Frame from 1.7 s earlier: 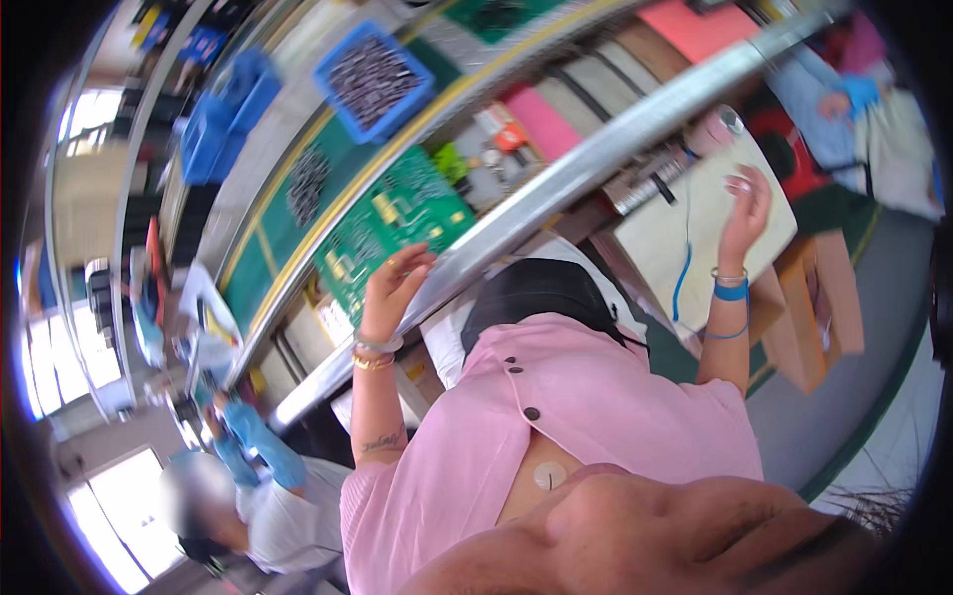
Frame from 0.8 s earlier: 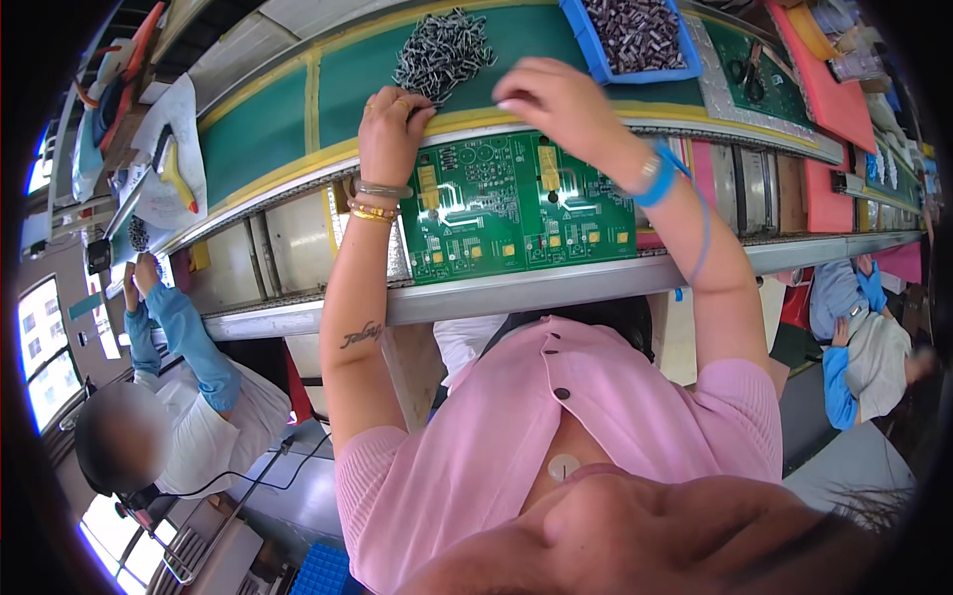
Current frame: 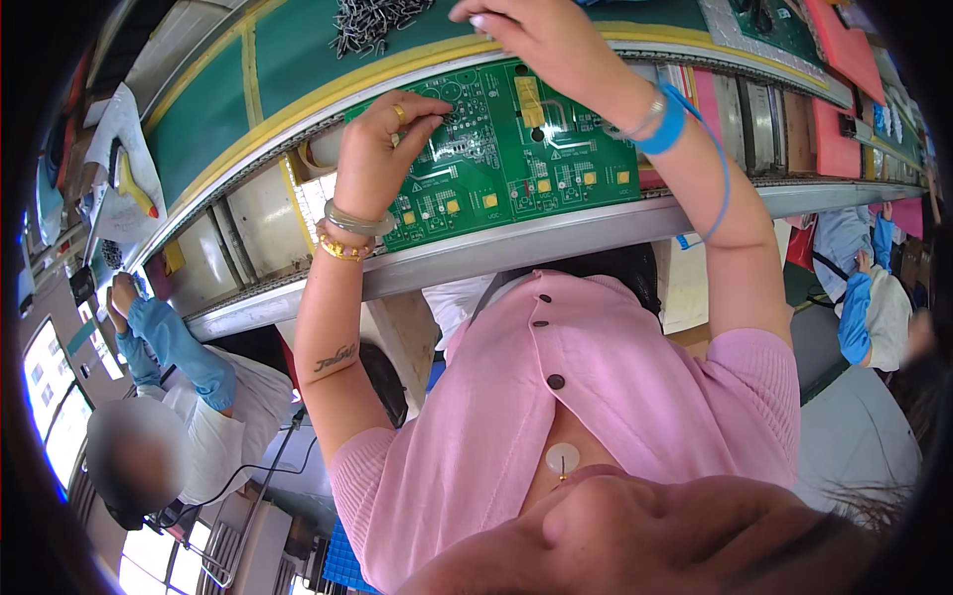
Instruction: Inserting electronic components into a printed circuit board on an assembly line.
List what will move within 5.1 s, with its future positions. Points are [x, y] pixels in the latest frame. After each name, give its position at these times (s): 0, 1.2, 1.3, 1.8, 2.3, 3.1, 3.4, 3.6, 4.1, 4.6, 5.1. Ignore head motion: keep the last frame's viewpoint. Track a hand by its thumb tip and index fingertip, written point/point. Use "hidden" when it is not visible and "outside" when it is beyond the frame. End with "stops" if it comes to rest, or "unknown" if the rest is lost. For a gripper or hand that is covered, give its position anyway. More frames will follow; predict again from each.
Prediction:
left hand: [438, 123]/[446, 106] [449, 126]/[454, 118] [450, 129]/[456, 121] [379, 51]/[365, 50] [406, 112]/[405, 87] [409, 115]/[406, 98] [408, 120]/[406, 109] [445, 118]/[446, 105] [462, 120]/[464, 109] [463, 124]/[465, 114] [457, 125]/[459, 119]
right hand: [492, 22]/[478, 10] [566, 77]/[561, 76] [567, 78]/[562, 75] [626, 99]/[621, 89] [600, 99]/[607, 91] [555, 80]/[556, 68] [413, 20]/[415, 22] [409, 23]/[413, 24] [550, 49]/[544, 41] [553, 54]/[545, 50] [560, 56]/[556, 48]

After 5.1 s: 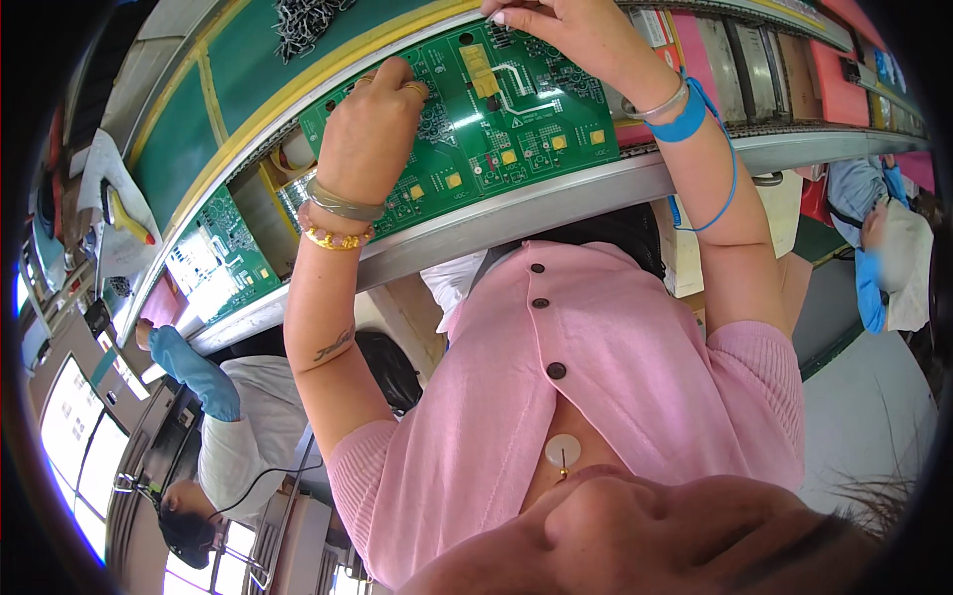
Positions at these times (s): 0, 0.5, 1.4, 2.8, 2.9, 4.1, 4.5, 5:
left hand: [418, 107]/[419, 100] [288, 56]/[278, 51] [356, 109]/[359, 90] [424, 96]/[428, 88] [423, 97]/[428, 89] [416, 105]/[421, 95] [420, 104]/[425, 93] [400, 93]/[391, 77]
right hand: [507, 18]/[503, 10] [590, 52]/[593, 42] [577, 64]/[575, 46] outside outside [582, 51]/[586, 42] [584, 52]/[589, 47] [622, 37]/[619, 23]

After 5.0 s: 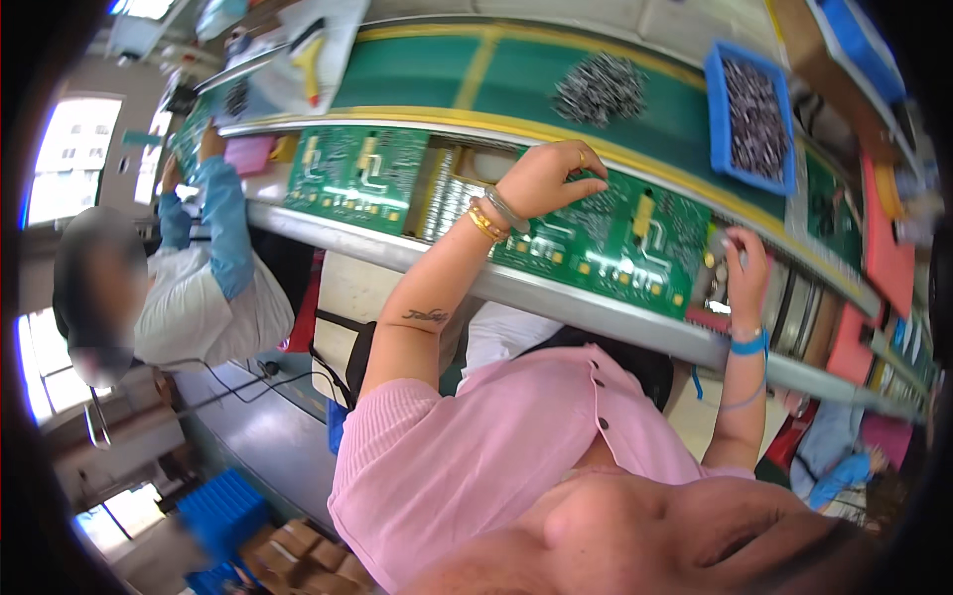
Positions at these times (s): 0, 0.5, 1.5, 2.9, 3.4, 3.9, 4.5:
yellow-handled brush: [310, 59] [304, 52] [335, 65] [360, 63] stops
white paper diagram sheet: [310, 52] [310, 52] [310, 52] [687, 222] [794, 317] [820, 344] [828, 334]
left hand: [598, 188]/[597, 174] [357, 75]/[320, 66] [342, 102]/[332, 85] [565, 187]/[563, 170] [643, 226]/[640, 206] [658, 227]/[655, 209] [648, 218]/[652, 205]
right hand: [727, 244]/[730, 234] [745, 234]/[744, 226] [391, 63]/[389, 57] [743, 284]/[756, 267] [779, 326]/[795, 313] [781, 325]/[796, 312] [790, 325]/[825, 294]

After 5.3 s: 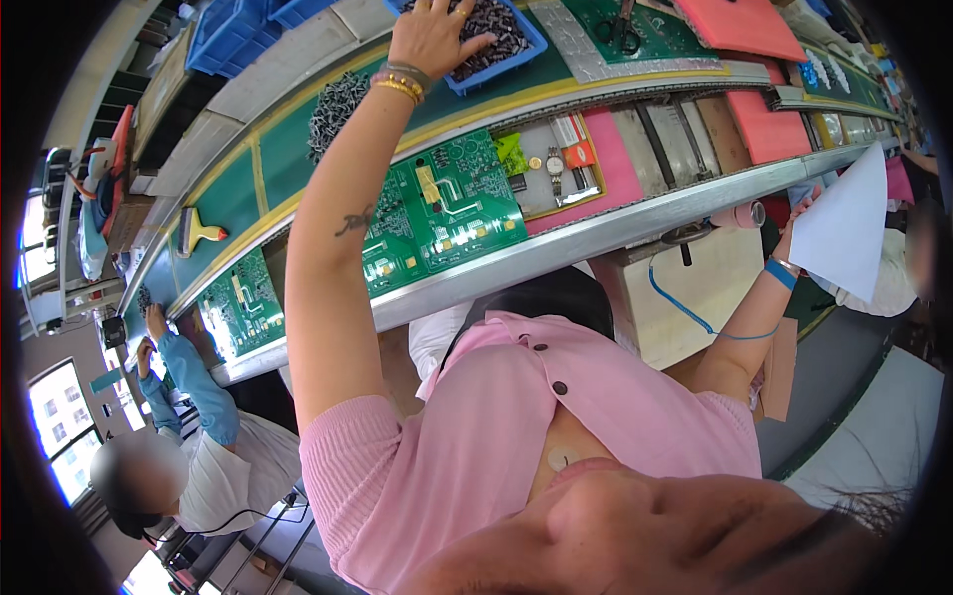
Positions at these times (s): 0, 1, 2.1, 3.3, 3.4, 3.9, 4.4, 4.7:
white paper diagram sheet: [846, 223] [829, 211] [856, 160] stops
handful of small dark capacitors: hidden hidden [454, 239] [470, 255] [474, 254] [466, 261] [471, 257] [470, 253]
left hand: [486, 36]/[462, 0] [462, 5]/[451, 7] [453, 203]/[480, 204] [465, 228]/[486, 229] [473, 228]/[492, 230] [465, 233]/[483, 223] stops
right hand: [824, 211]/[816, 182] [813, 207]/[804, 183] [515, 177]/[512, 167] [483, 223]/[483, 212] [488, 226]/[489, 215] [514, 195]/[512, 185] [507, 193]/[503, 184] [500, 219]/[493, 204]

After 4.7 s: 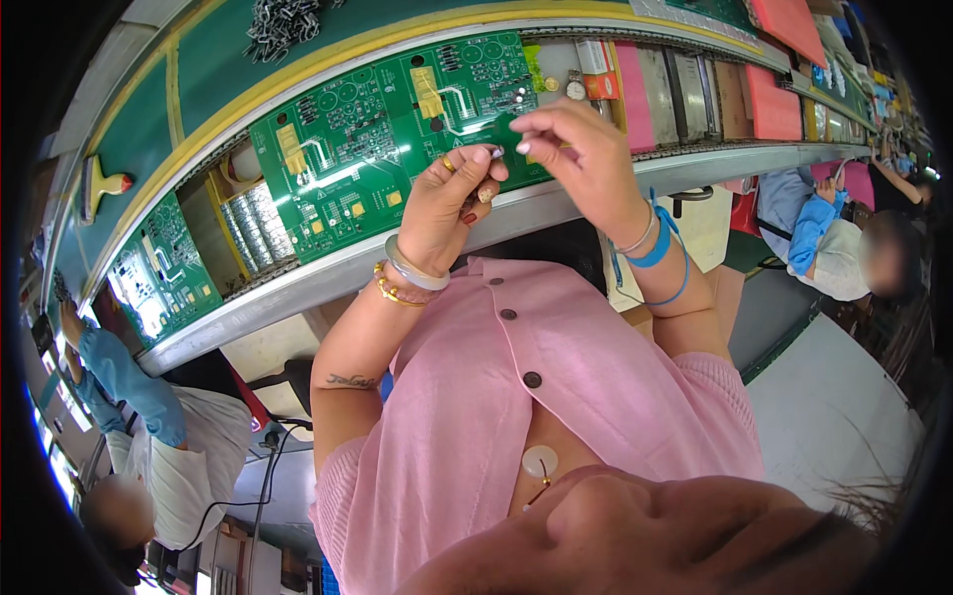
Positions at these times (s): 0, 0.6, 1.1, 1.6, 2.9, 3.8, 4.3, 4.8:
green circuit board: [399, 137] [399, 137] [399, 137] [398, 142] [414, 116] [380, 117] [485, 111] [487, 114]
handful of small dark capacitors: [479, 181] [463, 195] [458, 205] [451, 199] hidden hidden [344, 191] [396, 204]
left hand: [480, 150]/[498, 155] [452, 153]/[487, 151] [458, 146]/[498, 142] [436, 161]/[464, 133] [329, 197]/[338, 168] [243, 177]/[257, 186] [338, 165]/[362, 149] [394, 161]/[427, 152]
right hand: [528, 145]/[526, 124] [543, 120]/[542, 108] [531, 115]/[535, 103] [466, 198]/[461, 181] [456, 192]/[450, 177] [484, 173]/[480, 155] [530, 125]/[527, 111] [496, 108]/[494, 97]

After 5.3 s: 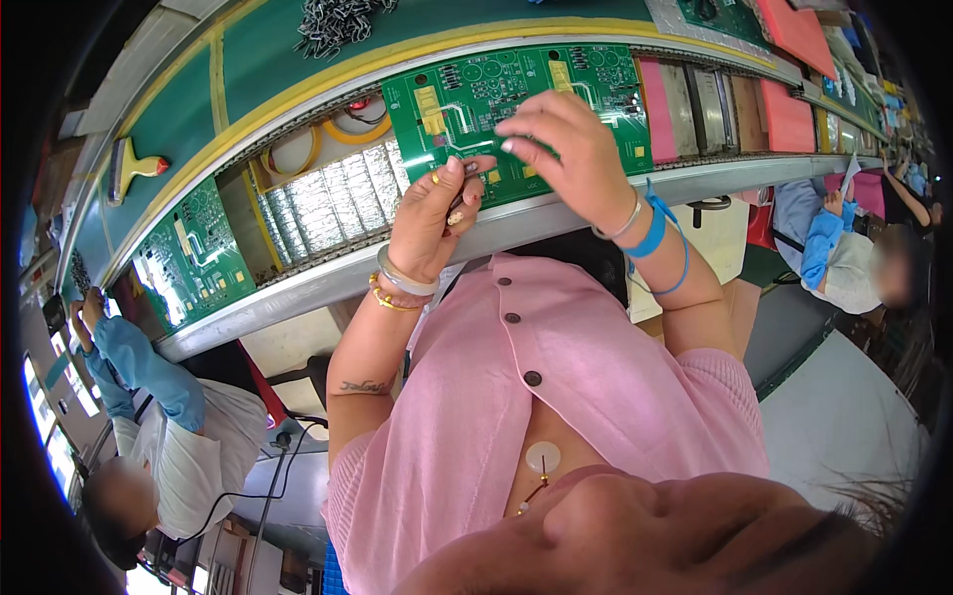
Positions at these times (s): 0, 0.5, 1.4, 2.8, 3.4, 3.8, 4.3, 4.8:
green circuit board: [521, 125] [521, 125] [521, 125] [521, 125] [521, 125] [521, 125] [703, 109] [757, 115]
green circuit board: [192, 256] [192, 256] [192, 256] [192, 256] [192, 256] [197, 242] [273, 182] [464, 124]
handful of small dark capacitors: [462, 186] [474, 195] hidden [449, 217] hidden hidden hidden hidden
left hand: [451, 156]/[491, 164] [461, 166]/[483, 151] [470, 173]/[498, 161] [445, 175]/[459, 155] [351, 205]/[365, 197] [176, 248]/[165, 236] [244, 230]/[234, 200] [414, 184]/[416, 137]
right hand: [514, 146]/[511, 129] [538, 132]/[542, 123] [531, 127]/[537, 120] [534, 133]/[543, 127] [514, 178]/[505, 158] [377, 266]/[350, 211] [567, 161]/[574, 119] [649, 89]/[635, 60]

